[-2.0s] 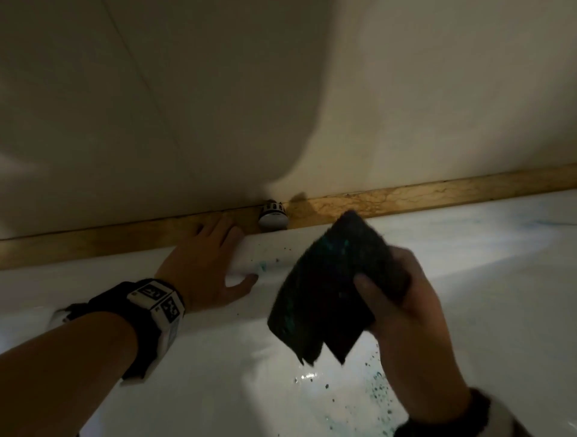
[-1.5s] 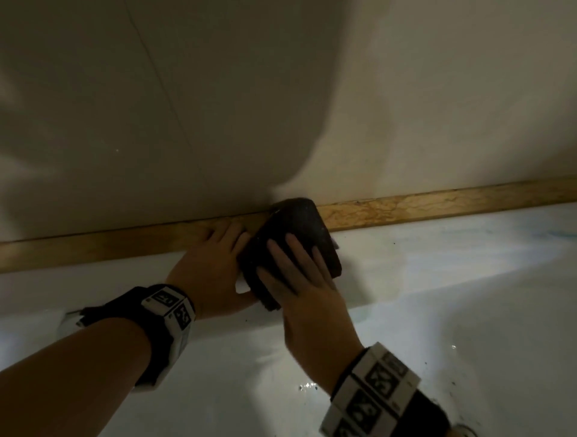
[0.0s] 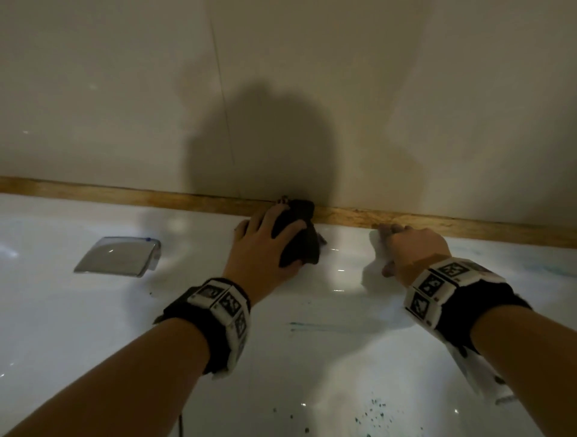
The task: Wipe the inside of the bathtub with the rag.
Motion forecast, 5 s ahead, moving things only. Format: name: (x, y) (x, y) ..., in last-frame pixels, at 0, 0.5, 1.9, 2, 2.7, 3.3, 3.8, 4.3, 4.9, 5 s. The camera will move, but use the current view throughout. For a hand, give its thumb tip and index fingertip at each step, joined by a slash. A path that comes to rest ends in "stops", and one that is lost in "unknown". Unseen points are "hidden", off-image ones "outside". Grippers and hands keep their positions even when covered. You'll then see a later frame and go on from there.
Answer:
dark rag: (296, 234) (260, 275) (223, 220) (279, 227) (261, 256) (258, 272) (320, 290) (295, 254) (357, 298) (368, 300)
left hand: (297, 267)/(297, 234) (249, 303)/(262, 271) (236, 229)/(222, 205) (284, 250)/(276, 221) (250, 241)/(260, 230) (279, 298)/(248, 270) (309, 309)/(301, 270) (288, 284)/(288, 257) (344, 313)/(358, 289) (361, 299)/(368, 290)
right hand: (381, 268)/(378, 224) (382, 267)/(378, 222) (383, 268)/(380, 227) (382, 267)/(379, 227) (381, 269)/(380, 227) (382, 269)/(381, 231) (380, 270)/(378, 229) (382, 272)/(380, 228) (385, 266)/(375, 223) (400, 265)/(385, 232)

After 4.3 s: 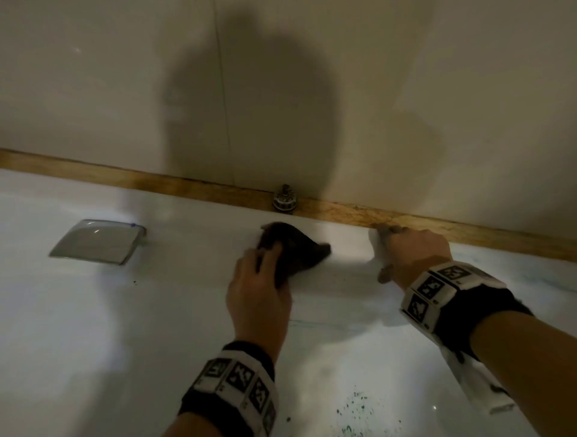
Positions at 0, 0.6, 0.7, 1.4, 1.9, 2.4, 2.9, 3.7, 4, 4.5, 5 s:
dark rag: (289, 250) (350, 299) (362, 303) (506, 376) outside (473, 242) (527, 289) (444, 230) (377, 224) (288, 278) (246, 258)
left hand: (280, 281)/(281, 253) (336, 314)/(352, 290) (354, 302)/(363, 293) (343, 272)/(351, 224) (350, 252)/(353, 217) (351, 253)/(356, 212) (353, 251)/(361, 211) (357, 251)/(361, 210) (359, 250)/(347, 222) (256, 222)/(268, 201) (209, 295)/(211, 250)
right hand: (377, 274)/(379, 227) (381, 268)/(374, 222) (398, 270)/(384, 233) (509, 368)/(502, 339) outside (454, 244)/(437, 228) (531, 294)/(515, 282) (447, 235)/(432, 212) (382, 233)/(368, 202) (290, 338)/(275, 289) (259, 296)/(237, 264)

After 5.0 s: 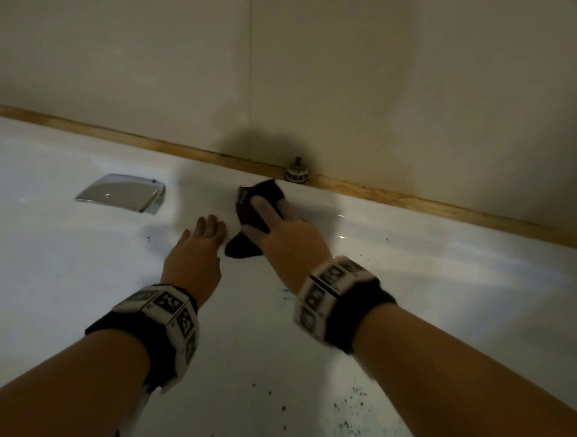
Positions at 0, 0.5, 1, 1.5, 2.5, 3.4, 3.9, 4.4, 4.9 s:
dark rag: (258, 216) (382, 251) (405, 347) (315, 275) (251, 300) (351, 267) (306, 328) (242, 348) outside
left hand: (219, 252)/(224, 212) (207, 255)/(222, 212) (179, 421)/(190, 365) outside outside outside outside outside outside
right hand: (267, 253)/(249, 221) (392, 310)/(372, 265) (406, 376)/(398, 341) (320, 289)/(310, 275) (263, 322)/(248, 303) (351, 284)/(349, 263) (316, 351)/(306, 326) (247, 356)/(247, 332) outside

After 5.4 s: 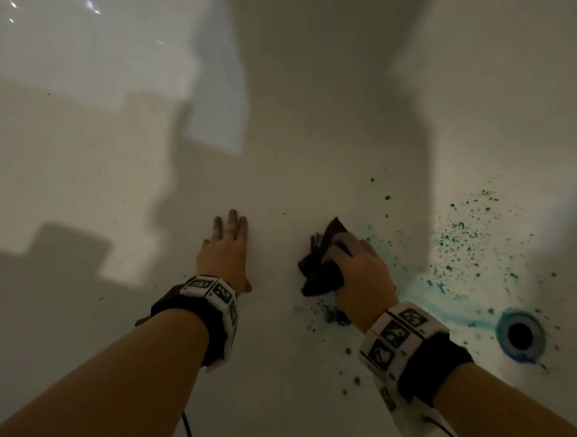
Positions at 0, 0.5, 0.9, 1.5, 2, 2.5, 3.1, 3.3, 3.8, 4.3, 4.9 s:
dark rag: (325, 259) (298, 218) (453, 249) (403, 184) (309, 269) (347, 245) (267, 325) (314, 299) (317, 378) (470, 291) (355, 395)
left hand: (248, 287)/(241, 214) (247, 285)/(241, 214) (245, 286)/(241, 215) (247, 286)/(241, 214) (248, 282)/(242, 213) (247, 287)/(242, 213) (248, 286)/(243, 212) (245, 287)/(241, 212) (274, 331)/(289, 252) (275, 335)/(287, 254) (273, 336)/(288, 255)
right hand: (339, 297)/(327, 271) (287, 246)/(277, 214) (426, 251)/(435, 244) (395, 196)/(392, 174) (307, 280)/(306, 266) (346, 263)/(348, 249) (245, 402)/(247, 363) (303, 320)/(306, 316) (323, 378)/(314, 340) (458, 291)/(475, 280) (363, 391)/(349, 357)

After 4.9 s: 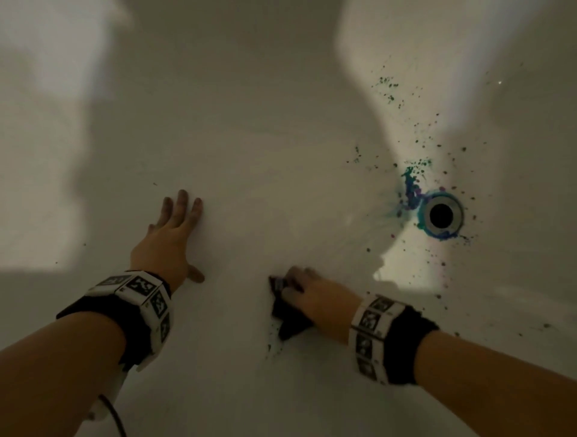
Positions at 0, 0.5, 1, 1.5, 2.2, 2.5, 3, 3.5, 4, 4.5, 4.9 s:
dark rag: (289, 309) (368, 260) (289, 305) (335, 260) (414, 226) (425, 233) (395, 202) (355, 217) (357, 214) (307, 329) (280, 368)
left hand: (201, 279)/(195, 196) (202, 277)/(197, 196) (200, 274)/(197, 196) (299, 213)/(305, 206) (379, 300)/(378, 240) (400, 242)/(394, 257) (416, 123)/(417, 147) (368, 220)/(320, 168) (321, 223)/(319, 184) (272, 291)/(271, 299) (251, 362)/(251, 328)
right hand: (294, 303)/(280, 278) (348, 249)/(359, 250) (280, 306)/(276, 284) (352, 251)/(332, 234) (486, 192)/(449, 180) (457, 232)/(454, 191) (480, 163)/(423, 181) (406, 216)/(395, 196) (401, 224)/(388, 182) (353, 300)/(348, 296) (306, 349)/(311, 337)

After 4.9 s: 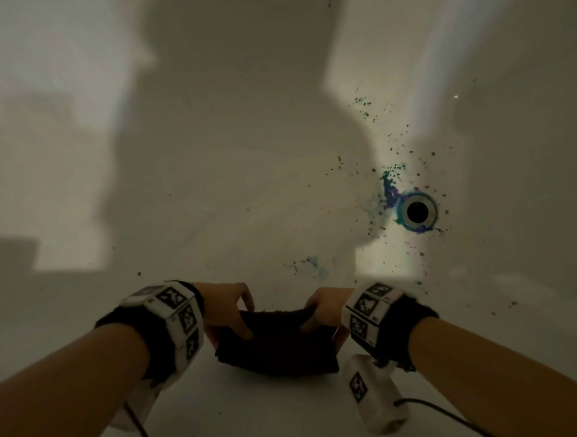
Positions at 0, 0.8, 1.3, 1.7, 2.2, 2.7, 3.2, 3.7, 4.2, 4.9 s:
dark rag: (278, 342) (249, 339) (340, 237) (278, 240) (161, 245) (313, 194) (197, 191) (151, 177) (332, 180) (243, 120)
right hand: (299, 326)/(305, 319) (244, 341)/(256, 317) (339, 256)/(333, 210) (279, 256)/(271, 232) (162, 261)/(157, 244) (302, 206)/(314, 169) (197, 202)/(188, 182) (153, 194)/(146, 166) (322, 184)/(336, 159) (244, 128)/(247, 104)

